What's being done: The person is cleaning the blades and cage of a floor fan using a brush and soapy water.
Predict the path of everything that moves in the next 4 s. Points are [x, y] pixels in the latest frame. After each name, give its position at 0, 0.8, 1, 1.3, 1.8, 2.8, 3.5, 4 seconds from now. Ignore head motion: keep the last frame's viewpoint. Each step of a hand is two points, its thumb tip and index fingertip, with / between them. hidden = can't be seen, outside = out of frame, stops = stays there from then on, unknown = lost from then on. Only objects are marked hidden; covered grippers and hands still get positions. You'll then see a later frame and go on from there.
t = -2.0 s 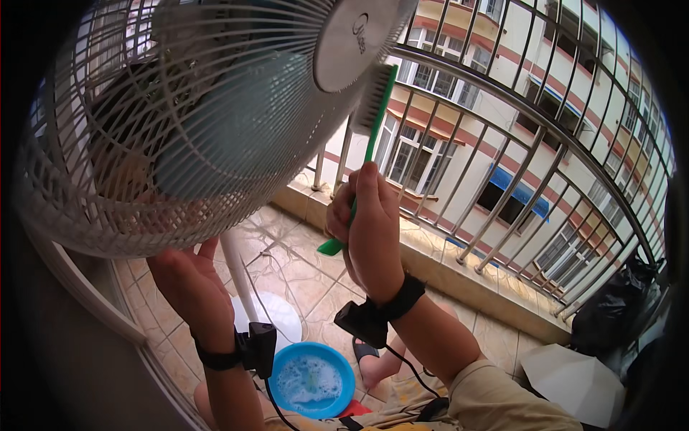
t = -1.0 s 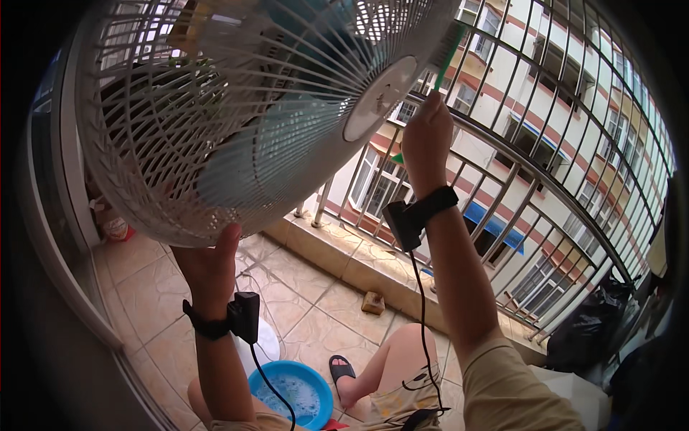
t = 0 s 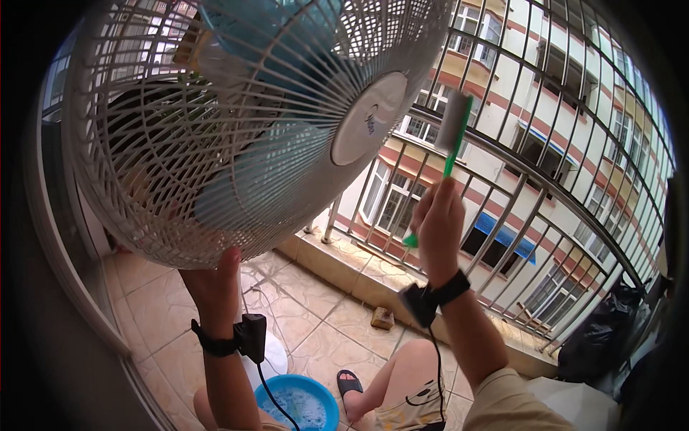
green scrub brush: [450, 164] [434, 134] [463, 127] [497, 66] [402, 64] [426, 63] [413, 131] [306, 289]
white pedestal fan with blue blades: [258, 116] [286, 102] [274, 100] [303, 108] [301, 106] [312, 108] stops
left hand: [238, 245]/[175, 208] [254, 249]/[199, 209] [239, 261]/[191, 215] [123, 171]/[104, 95] [128, 110]/[131, 78] [172, 99]/[153, 59] [162, 107]/[152, 76] [177, 124]/[145, 68]
right hand: [452, 178]/[432, 202] [429, 145]/[411, 149] [457, 145]/[466, 105] [488, 56]/[515, 17] [371, 69]/[419, 2] [402, 76]/[427, 28] [393, 153]/[426, 94] [294, 302]/[314, 249]

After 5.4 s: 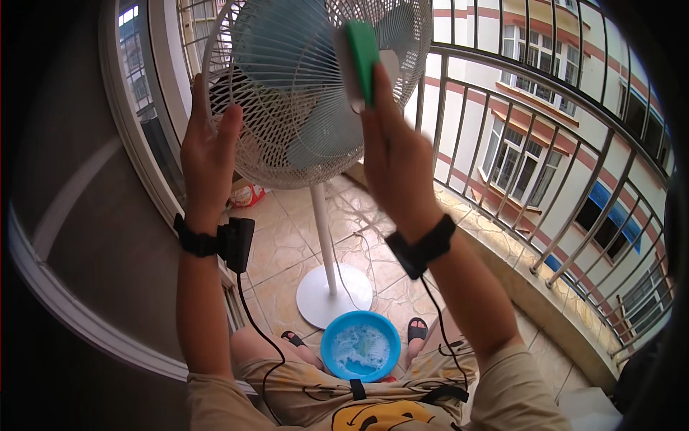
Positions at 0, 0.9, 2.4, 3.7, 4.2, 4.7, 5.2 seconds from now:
green scrub brush: [369, 103] [345, 155] [364, 124] [349, 3] [269, 87] outside [331, 10]
white pedestal fan with blue blades: [314, 78] [316, 74] [310, 73] [304, 68] [312, 59] stops
left hand: [238, 107]/[205, 77] [237, 117]/[205, 86] [210, 121]/[206, 102] [258, 137]/[204, 95] [251, 136]/[197, 93] [248, 124]/[200, 87] [257, 124]/[200, 87]
right hand: [361, 128]/[378, 73] [336, 173]/[345, 120] [357, 140]/[380, 96] [330, 7]/outside [261, 105]/[246, 43] outside [323, 25]/outside

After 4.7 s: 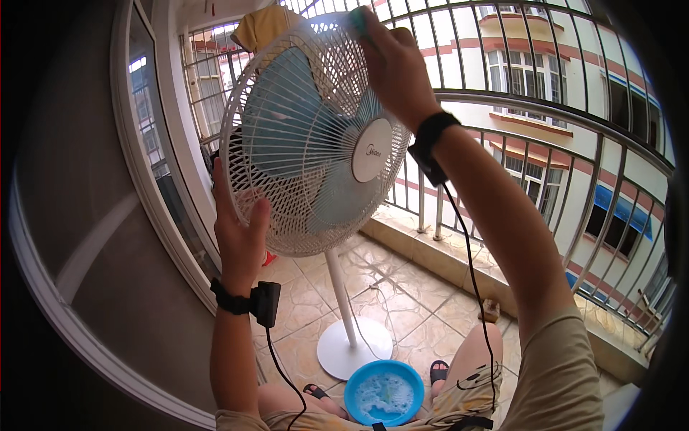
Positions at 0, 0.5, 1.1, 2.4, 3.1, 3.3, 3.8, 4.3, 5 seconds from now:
green scrub brush: [371, 43] [330, 86] [364, 64] [353, 221] [416, 85] [412, 129] [343, 259] [390, 371] [387, 238]
white pedestal fan with blue blades: [318, 135] [316, 132] [315, 137] [327, 140] [315, 147] [316, 145] [307, 146] [299, 152] [302, 155]
left hand: [266, 196]/[218, 159] [275, 197]/[219, 159] [262, 194]/[221, 157] [279, 193]/[231, 157] [255, 204]/[217, 167] [262, 199]/[219, 161] [235, 187]/[213, 165] [232, 181]/[210, 161] [224, 188]/[216, 165]
right hand: [365, 43]/[368, 14] [324, 100]/[322, 53] [359, 74]/[353, 38] [343, 228]/[344, 196] [412, 85]/[421, 56] [403, 119]/[417, 95] [336, 253]/[348, 227] [381, 362]/[385, 348] [383, 225]/[378, 223]

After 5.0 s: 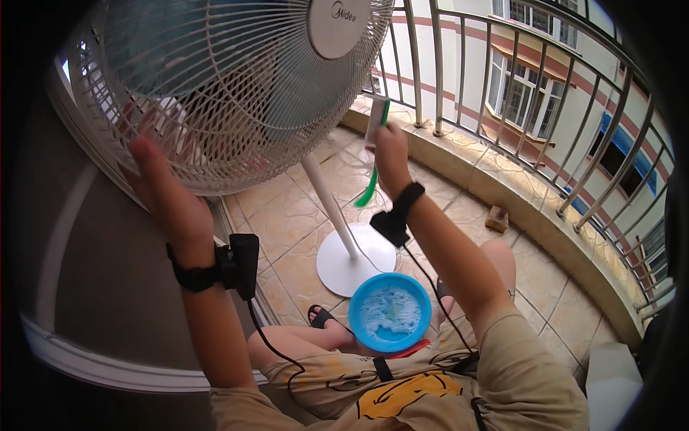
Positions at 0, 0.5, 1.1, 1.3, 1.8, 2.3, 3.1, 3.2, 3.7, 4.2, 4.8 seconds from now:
green scrub brush: [379, 145] [382, 79] [340, 126] [323, 151] [292, 184] [376, 86] [295, 84] [311, 77] [371, 63] [283, 169] [388, 42]
white pedestal fan with blue blades: [235, 59] [228, 57] [228, 50] [237, 42] [242, 34] [221, 49] [229, 32] [228, 33] [227, 43] stops
left hand: [122, 152]/[129, 116] [98, 187]/[119, 133] [125, 183]/[121, 159] [131, 168]/[130, 142] [134, 174]/[127, 141] [126, 182]/[123, 150] [149, 155]/[126, 136] [145, 158]/[123, 139] [135, 180]/[132, 151] [118, 180]/[131, 144] unknown
right hand: [372, 129]/[366, 127] [376, 58]/[391, 47] [332, 112]/[355, 90] [311, 142]/[341, 112] [272, 190]/[271, 159] [370, 76]/[389, 49] [283, 102]/[264, 40] [285, 94]/[262, 36] [364, 52]/[389, 21] [271, 179]/[249, 150] [382, 40]/[399, 12]

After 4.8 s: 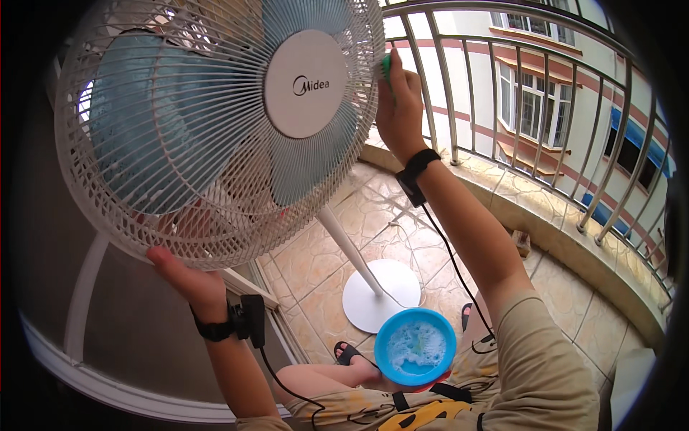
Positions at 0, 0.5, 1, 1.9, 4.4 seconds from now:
green scrub brush: [388, 84] [331, 164] [365, 155] [405, 52] [439, 325]
white pedestal fan with blue blades: [226, 104] [222, 104] [231, 106] [231, 119] hidden
right hand: [382, 82]/[394, 50] [326, 172]/[337, 132] [345, 165]/[331, 148] [391, 34]/[390, 41] [433, 274]/[425, 269]

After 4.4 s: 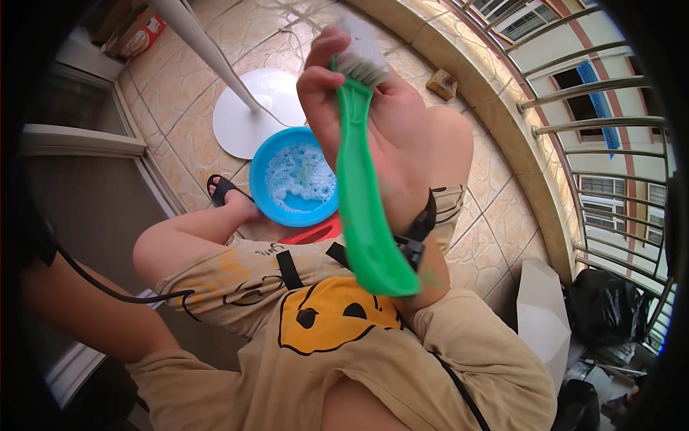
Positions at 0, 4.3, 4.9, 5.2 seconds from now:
green scrub brush: [355, 145] [310, 174] [302, 208] [323, 199]
right hand: [355, 50]/[343, 31] [314, 178]/[316, 179] [312, 211]/[313, 213] [333, 198]/[335, 204]

